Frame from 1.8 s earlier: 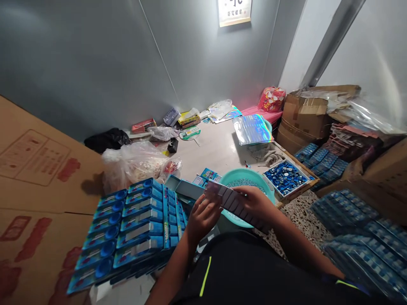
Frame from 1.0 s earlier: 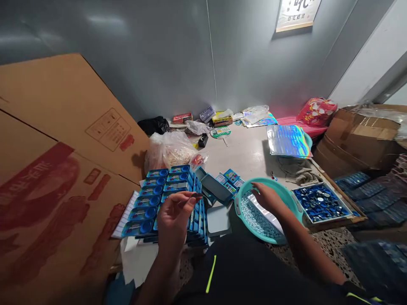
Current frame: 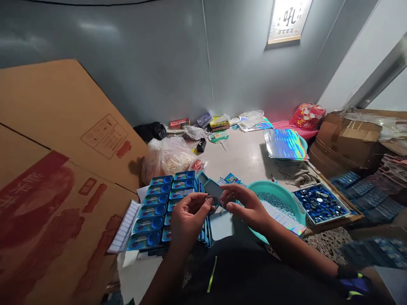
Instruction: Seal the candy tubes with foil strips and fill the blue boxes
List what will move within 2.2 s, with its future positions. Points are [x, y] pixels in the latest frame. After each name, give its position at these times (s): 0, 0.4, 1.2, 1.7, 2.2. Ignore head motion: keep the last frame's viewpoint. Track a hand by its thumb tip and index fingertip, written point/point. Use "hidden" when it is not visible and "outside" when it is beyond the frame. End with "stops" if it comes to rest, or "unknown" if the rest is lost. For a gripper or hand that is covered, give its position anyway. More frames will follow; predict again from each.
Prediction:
small foil strip: [215, 201] [201, 202] [196, 207] [212, 219] [209, 206]
left hand: [214, 198]/[207, 197] [201, 203]/[193, 199] [186, 208]/[177, 198] [207, 224]/[198, 196] [211, 211]/[211, 206]
right hand: [225, 207]/[220, 189] [211, 201]/[206, 194] [216, 204]/[206, 197] [205, 216]/[197, 217] [209, 201]/[210, 201]

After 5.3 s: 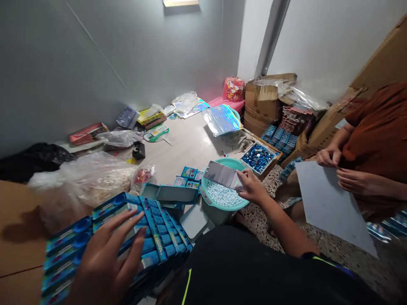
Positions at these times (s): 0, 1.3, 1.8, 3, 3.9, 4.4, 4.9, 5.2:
folded sticker sheet with grey strip backing: [225, 176] [180, 243] [194, 232] [197, 224] [210, 208] [211, 200] stops
left hand: [153, 227]/[155, 205] [152, 233]/[158, 219] [167, 228]/[168, 217] [166, 229]/[171, 225] [168, 229]/[180, 217] [172, 223]/[179, 213] [176, 222]/[183, 216] [175, 219]/[185, 207]
right hand: [241, 192]/[236, 173] [168, 220]/[170, 230] [179, 209]/[178, 219] [179, 221]/[179, 226] [186, 209]/[187, 217] [190, 208]/[192, 218] [190, 207]/[197, 216] [191, 205]/[195, 214]

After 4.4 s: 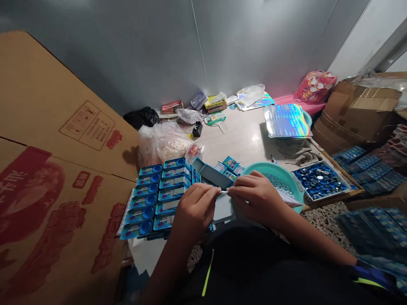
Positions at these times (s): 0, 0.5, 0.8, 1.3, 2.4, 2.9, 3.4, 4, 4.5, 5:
folded sticker sheet with grey strip backing: [258, 195] [258, 194] [258, 194] [245, 196] [260, 194] [271, 202] [269, 193] stops
small foil strip: hidden hidden hidden hidden [208, 200] [183, 193] [173, 206] [172, 202] [170, 169] [178, 165]
left hand: [215, 195]/[223, 190] [218, 196]/[226, 194] [218, 193]/[229, 188] [217, 199]/[227, 193] [204, 202]/[201, 207] [184, 194]/[169, 190] [167, 201]/[147, 190] [183, 211]/[164, 186] [168, 174]/[166, 163] [172, 165]/[173, 155]
right hand: [233, 191]/[231, 200] [234, 190]/[235, 201] [235, 189]/[235, 199] [232, 189]/[230, 196] [258, 171]/[256, 174] [261, 181]/[261, 179] [193, 195]/[185, 192] [172, 200]/[173, 206] [177, 166]/[182, 161] [183, 162]/[190, 163]

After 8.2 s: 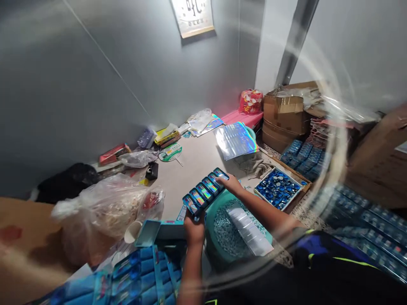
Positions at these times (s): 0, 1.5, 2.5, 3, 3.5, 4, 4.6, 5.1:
folded sticker sheet with grey strip backing: [249, 230] [252, 226] [230, 259] [226, 245] [218, 237] [176, 249] [174, 278] [186, 264]
blue pack of candy tubes: [205, 191] [223, 188] stops
left hand: [203, 210]/[196, 203] outside [236, 274]/[212, 233] [226, 264]/[215, 229] [203, 251]/[190, 234] [190, 273]/[196, 267] [159, 294]/[172, 278] outside/[181, 279]
right hand: [216, 178]/[218, 179] [267, 235]/[258, 225] [242, 277]/[239, 270] [250, 260]/[247, 252] [242, 256]/[239, 252] [198, 302]/[192, 297] [202, 284]/[197, 265] [216, 286]/[208, 282]

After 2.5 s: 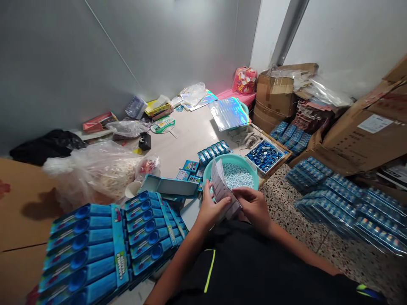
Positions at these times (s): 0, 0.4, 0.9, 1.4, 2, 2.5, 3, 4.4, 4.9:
folded sticker sheet with grey strip backing: [224, 188] [220, 181] [214, 176] [180, 182] [179, 199] [190, 185] outside hidden hidden
left hand: [229, 197]/[208, 179] [221, 193]/[210, 176] [202, 187]/[189, 178] [192, 195]/[197, 196] [170, 202]/[177, 202] [191, 209]/[187, 195] unknown
right hand: [234, 195]/[232, 192] [240, 186]/[237, 184] [234, 186]/[231, 185] [200, 214]/[194, 211] [202, 203]/[197, 194] [214, 201]/[206, 205] [175, 216]/[154, 220] [223, 130]/[222, 126] [227, 126]/[226, 126]

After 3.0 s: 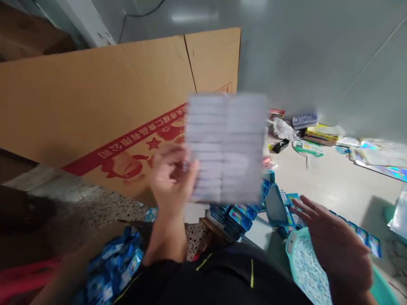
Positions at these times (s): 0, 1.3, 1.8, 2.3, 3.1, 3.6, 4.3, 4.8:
full holographic foil sheet: [401, 213] outside outside [381, 237] [377, 232] [388, 242] [403, 240] outside
right hand: [362, 247]/[318, 214] outside outside [342, 272]/[340, 259] outside outside outside outside

